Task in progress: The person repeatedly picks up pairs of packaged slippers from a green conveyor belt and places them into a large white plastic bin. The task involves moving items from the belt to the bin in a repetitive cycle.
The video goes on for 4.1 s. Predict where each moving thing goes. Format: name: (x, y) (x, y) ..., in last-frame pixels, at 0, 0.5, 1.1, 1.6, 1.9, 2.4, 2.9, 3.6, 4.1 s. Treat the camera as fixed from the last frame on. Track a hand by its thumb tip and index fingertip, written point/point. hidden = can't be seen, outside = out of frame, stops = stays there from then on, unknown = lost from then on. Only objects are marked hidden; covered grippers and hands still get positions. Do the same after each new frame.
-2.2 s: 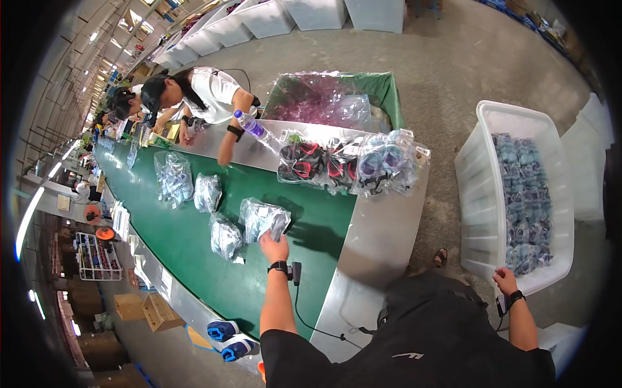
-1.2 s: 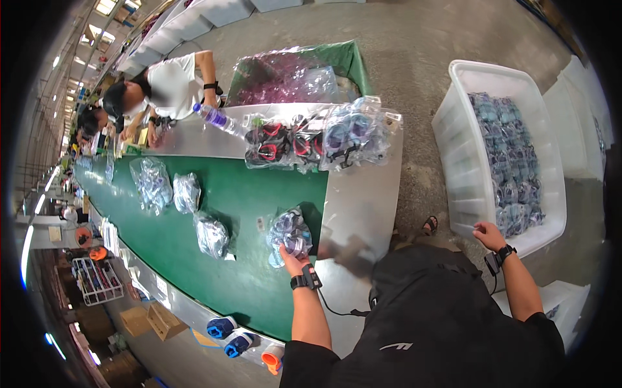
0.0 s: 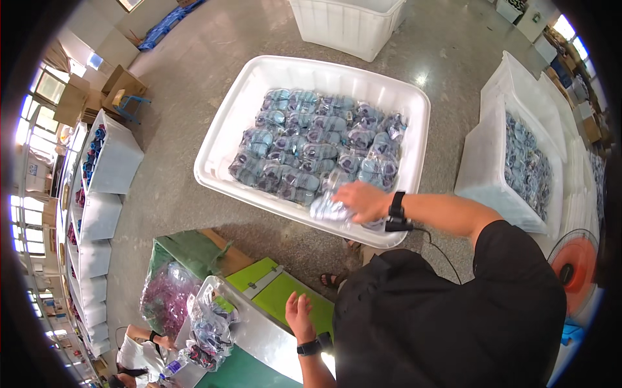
bagged pair of light blue slippers: (338, 201) (375, 144) (375, 144) (375, 144) (375, 144) (375, 144) (375, 144) (375, 144) hidden
bagged pair of light blue slippers: outside outside outside outside outside outside outside (288, 317) (363, 131)
left hand: (301, 300)/(297, 294) (312, 336)/(311, 334) (302, 342)/(300, 340) (279, 379)/(278, 382) outside (281, 386)/(281, 387) outside (276, 320)/(289, 308) (306, 312)/(303, 309)
right hand: (354, 214)/(337, 200) (401, 174)/(400, 166) (384, 224)/(386, 217) (367, 233)/(366, 226) (351, 255)/(349, 246) (347, 270)/(344, 261) (318, 291)/(312, 281) (314, 317)/(287, 309) (383, 148)/(374, 136)

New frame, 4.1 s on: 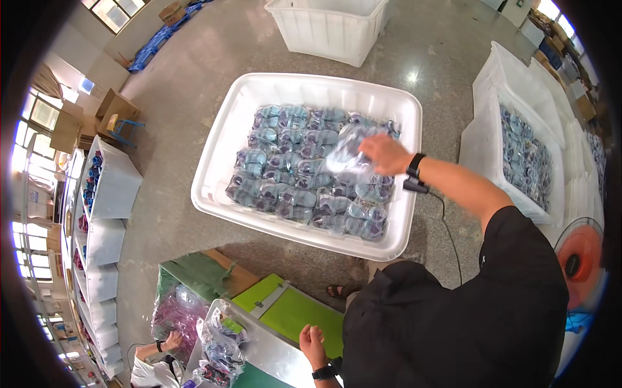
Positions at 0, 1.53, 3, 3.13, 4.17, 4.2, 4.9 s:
left hand: (313, 329)/(310, 326) (317, 350)/(318, 349) (311, 369)/(314, 371) (311, 373)/(314, 376) (294, 376)/(295, 375) stops
right hand: (375, 163)/(366, 152) (376, 236)/(374, 229) (334, 238)/(325, 219) (333, 238)/(323, 220) (336, 229)/(327, 218) (341, 229)/(333, 218) (395, 233)/(389, 225)

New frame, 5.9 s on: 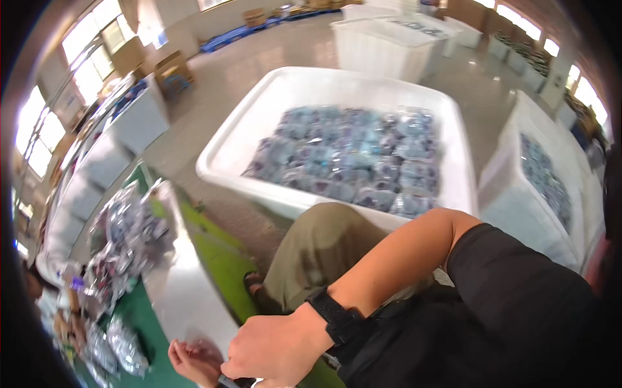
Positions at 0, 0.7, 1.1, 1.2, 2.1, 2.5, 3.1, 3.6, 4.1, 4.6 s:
bagged pair of light blue slippers: (126, 346) (130, 348) (133, 345) (137, 345) (222, 289) (288, 211) (391, 127) stops
left hand: (174, 342)/(175, 341) (131, 362)/(126, 365) (139, 358)/(144, 366) (144, 358)/(147, 363) (205, 333)/(217, 319) (251, 320)/(235, 306) (232, 348)/(224, 340) (201, 334)/(198, 328) (145, 346)/(143, 348) (121, 349)/(115, 357)
right hand: (267, 381)/(254, 365) (250, 325)/(247, 320) (278, 333)/(274, 328) (278, 333)/(275, 328) (248, 330)/(223, 322) (325, 203)/(304, 185) (389, 163)/(384, 150) (272, 287)/(251, 278) (296, 289)/(275, 283) (302, 292)/(285, 286)

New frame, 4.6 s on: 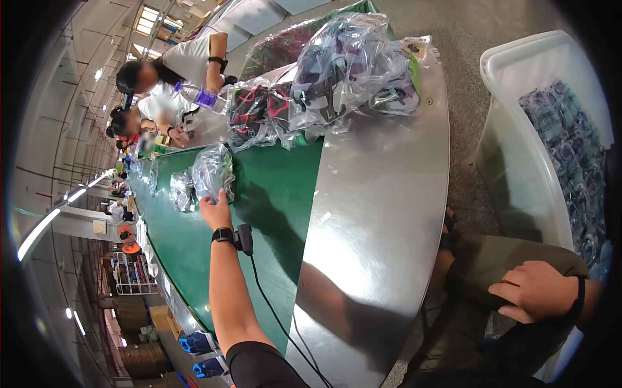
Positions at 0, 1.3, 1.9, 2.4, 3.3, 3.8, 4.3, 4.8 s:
bagged pair of light blue slippers: (213, 174) (284, 262) (306, 283) (362, 275) (481, 279) hidden (601, 222) (592, 222)
left hand: (222, 190)/(208, 195) (258, 253)/(260, 242) (302, 303)/(266, 305) (336, 314)/(296, 288) (447, 329)/(454, 302) (423, 314)/(413, 287) (374, 297)/(366, 281) (370, 303)/(364, 290)
right hand: (503, 313)/(498, 292) (506, 303)/(506, 283) (506, 300)/(509, 281) (505, 299)/(507, 280) (467, 347)/(470, 333) unknown

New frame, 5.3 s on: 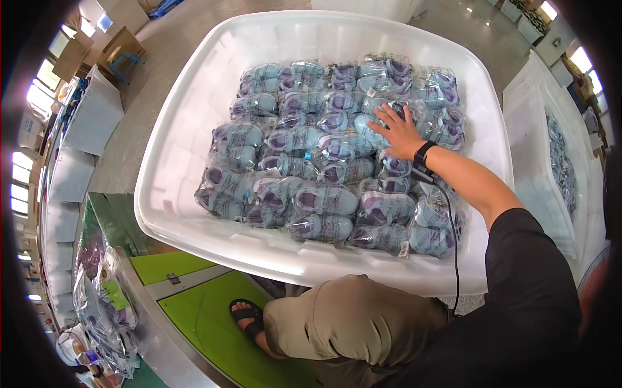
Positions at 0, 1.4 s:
right hand: (386, 150)/(373, 123) (247, 283)/(219, 275)

